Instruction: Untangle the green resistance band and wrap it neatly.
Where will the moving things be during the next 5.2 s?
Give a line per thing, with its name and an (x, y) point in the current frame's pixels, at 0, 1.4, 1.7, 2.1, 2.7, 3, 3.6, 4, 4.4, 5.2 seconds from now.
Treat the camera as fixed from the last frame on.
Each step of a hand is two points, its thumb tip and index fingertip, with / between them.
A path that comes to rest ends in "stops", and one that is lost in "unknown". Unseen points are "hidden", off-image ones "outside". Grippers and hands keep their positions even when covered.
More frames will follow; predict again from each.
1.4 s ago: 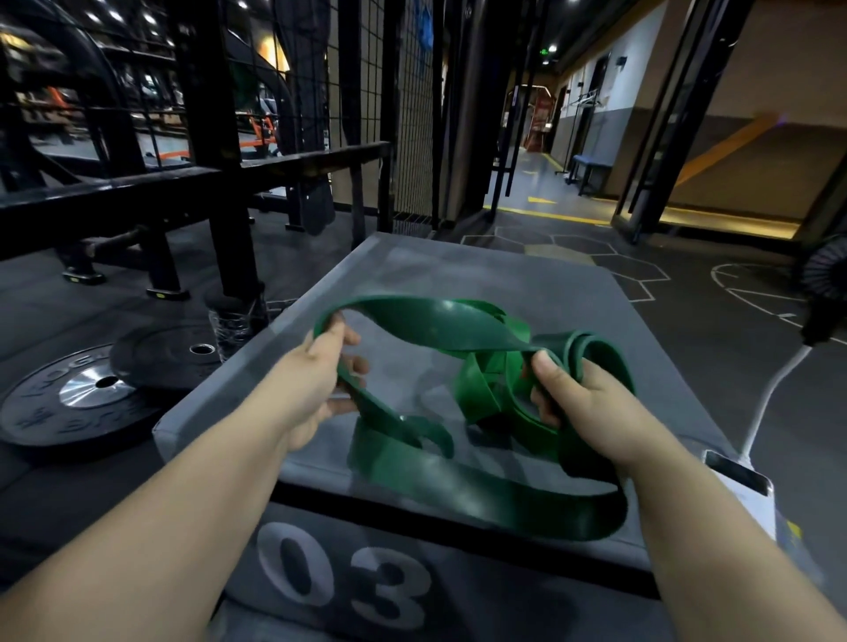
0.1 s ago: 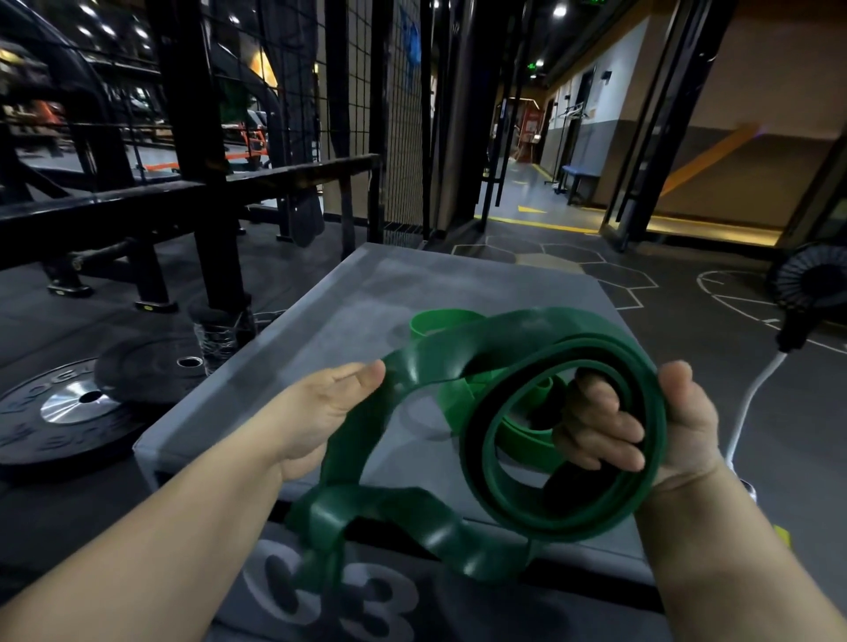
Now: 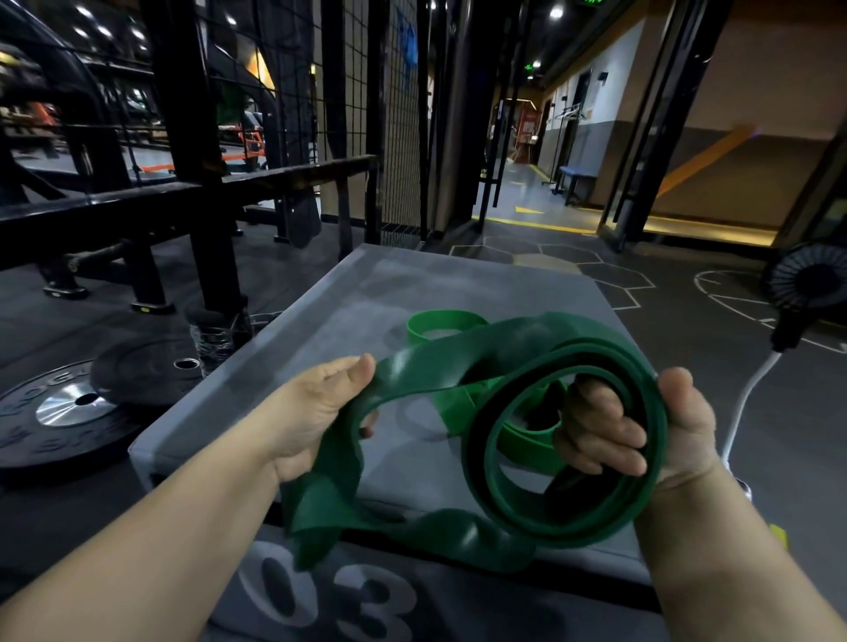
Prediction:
dark green resistance band: (510, 426) (492, 463) (458, 442) (516, 419) (549, 398) (544, 384) (521, 412) (564, 408) (570, 408) (510, 436)
left hand: (388, 353)/(387, 388) (462, 458)/(478, 447) (415, 374)/(438, 380) (472, 476)/(485, 459) (386, 360)/(395, 367) (359, 313)/(367, 334) (354, 375)/(371, 414) (390, 452)/(378, 428) (450, 500)/(441, 530) (482, 447)/(475, 433)
right hand: (610, 354)/(549, 393) (526, 358)/(485, 401) (521, 354)/(470, 389) (544, 320)/(494, 312) (634, 303)/(578, 304) (639, 301)/(580, 303) (584, 338)/(529, 342) (648, 313)/(591, 316) (650, 303)/(601, 298) (533, 341)/(537, 330)

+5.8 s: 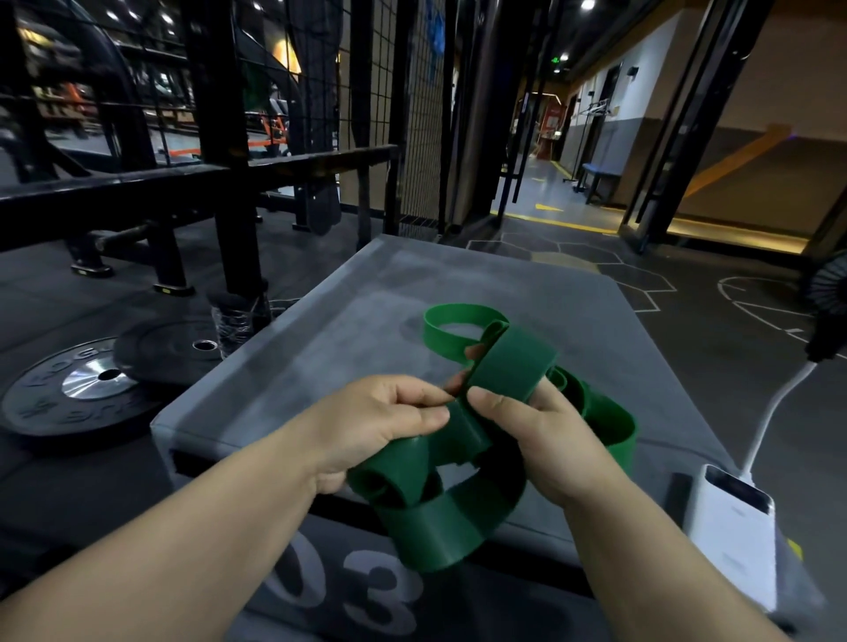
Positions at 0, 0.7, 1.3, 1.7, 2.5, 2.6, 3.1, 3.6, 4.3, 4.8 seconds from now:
dark green resistance band: (466, 437) (459, 447) (477, 455) (471, 460) (443, 381) (444, 387) (407, 387) (412, 398) (399, 397) (399, 392)
left hand: (450, 419)/(463, 411) (427, 362)/(427, 379) (449, 405)/(459, 400) (450, 395)/(466, 401) (433, 343)/(441, 367) (422, 337)/(439, 360) (376, 307)/(397, 326) (388, 314)/(414, 334) (351, 300)/(355, 337) (344, 299)/(354, 324)
right hand: (473, 395)/(460, 372) (459, 390)/(452, 381) (466, 381)/(451, 384) (478, 356)/(452, 413) (539, 345)/(514, 343) (560, 327)/(520, 334) (468, 476)/(450, 396) (455, 436)/(438, 420) (513, 420)/(485, 418) (547, 389)/(538, 359)

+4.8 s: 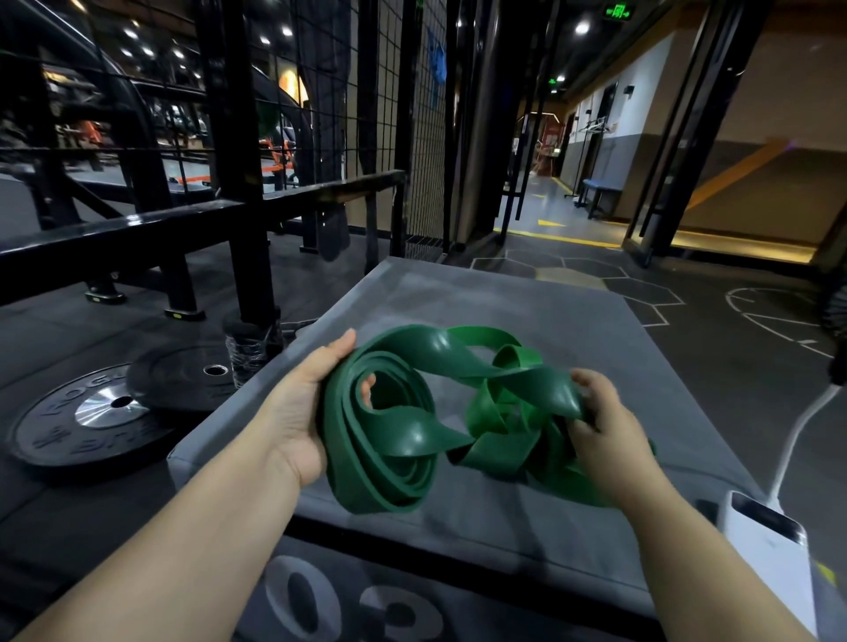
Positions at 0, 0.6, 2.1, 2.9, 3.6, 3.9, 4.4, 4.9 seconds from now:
dark green resistance band: (417, 424) (403, 409) (390, 396) (433, 434) (459, 458) (462, 458) (461, 458) (461, 441)
left hand: (363, 334)/(373, 358) (361, 338)/(383, 351) (330, 321)/(359, 333) (443, 384)/(445, 396) (467, 394)/(477, 411) (459, 387)/(471, 403) (452, 390)/(467, 403) (468, 375)/(434, 383)
right hand: (565, 417)/(554, 386) (505, 479)/(506, 451) (522, 457)/(534, 421) (496, 468)/(482, 415) (488, 436)/(483, 414) (485, 439)/(479, 415) (483, 425)/(483, 431) (492, 418)/(526, 414)

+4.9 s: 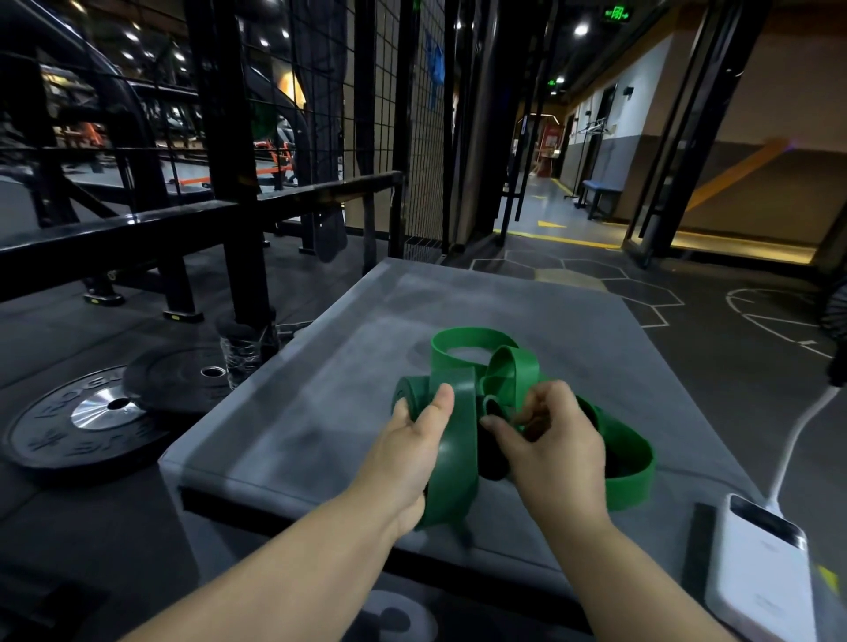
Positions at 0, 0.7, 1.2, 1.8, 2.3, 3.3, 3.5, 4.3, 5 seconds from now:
dark green resistance band: (454, 443) (474, 457) (496, 472) (492, 471) (496, 462) (507, 458) (514, 458) (518, 451) (509, 448)
left hand: (461, 376)/(428, 385) (475, 442)/(506, 442) (493, 472)/(493, 442) (475, 498)/(448, 444) (465, 501)/(469, 466) (483, 507)/(484, 465) (488, 504)/(484, 470) (488, 503)/(490, 454) (483, 505)/(477, 442)
right hand: (486, 420)/(520, 416) (443, 483)/(474, 399) (494, 445)/(493, 409) (508, 430)/(499, 405) (519, 433)/(504, 399) (528, 427)/(514, 392) (540, 430)/(520, 403) (538, 423)/(512, 390) (534, 426)/(514, 399)

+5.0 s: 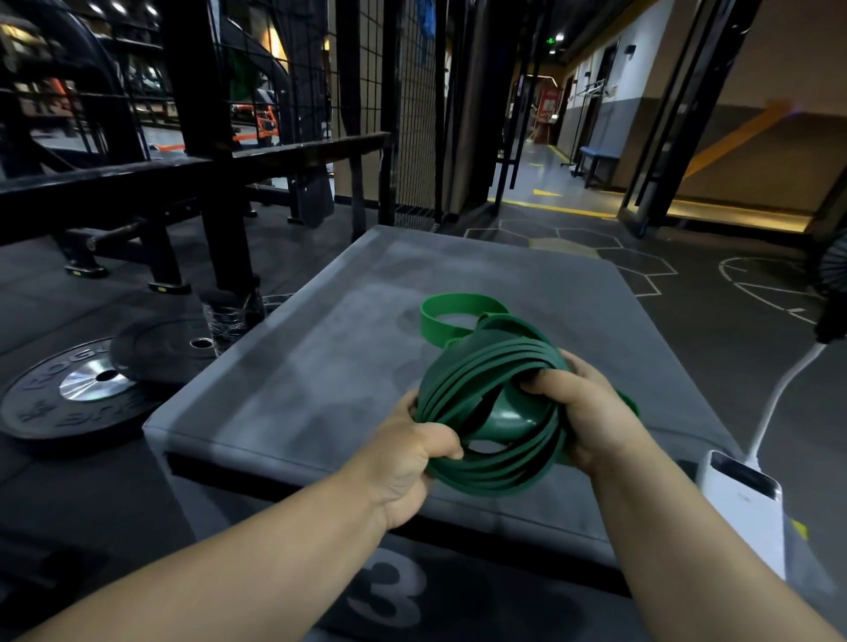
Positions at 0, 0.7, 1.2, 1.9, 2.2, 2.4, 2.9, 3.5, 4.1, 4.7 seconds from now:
dark green resistance band: (494, 408) (489, 417) (494, 418) (477, 424) (464, 431) (461, 425) (450, 427) (463, 432) (461, 423) (445, 409)
left hand: (466, 463)/(463, 403) (456, 471)/(479, 417) (481, 470)/(451, 349) (470, 429)/(454, 377) (465, 434)/(458, 355) (470, 403)/(452, 357) (454, 383)/(434, 350) (455, 410)/(471, 395) (470, 418)/(440, 374) (438, 412)/(433, 364)
right hand: (519, 386)/(500, 360) (516, 397)/(485, 375) (513, 397)/(491, 373) (492, 388)/(483, 365) (472, 407)/(467, 372) (467, 385)/(487, 354) (458, 425)/(469, 366) (494, 400)/(486, 346) (460, 445)/(468, 345) (474, 411)/(465, 346)

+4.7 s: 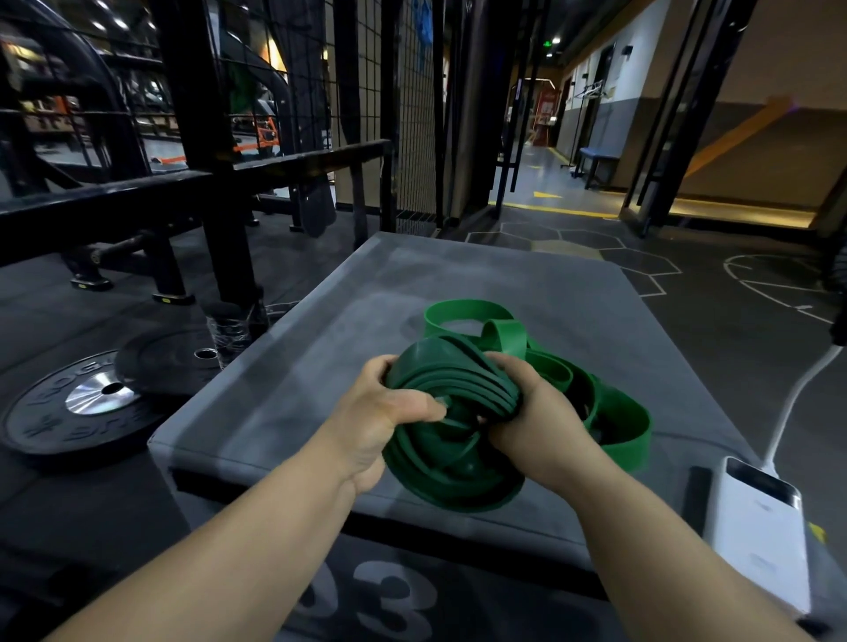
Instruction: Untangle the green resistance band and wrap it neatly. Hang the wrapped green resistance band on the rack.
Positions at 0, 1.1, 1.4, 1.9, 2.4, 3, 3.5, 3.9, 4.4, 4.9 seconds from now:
dark green resistance band: (453, 421) (455, 438) (417, 434) (300, 408) outside outside outside outside hidden hidden
left hand: (446, 425)/(440, 375) (430, 428)/(459, 393) (397, 419)/(438, 376) (265, 395)/(318, 347) outside unknown
right hand: (482, 421)/(472, 355) (479, 422)/(445, 368) (432, 417)/(410, 375) (312, 354)/(323, 304) outside unknown

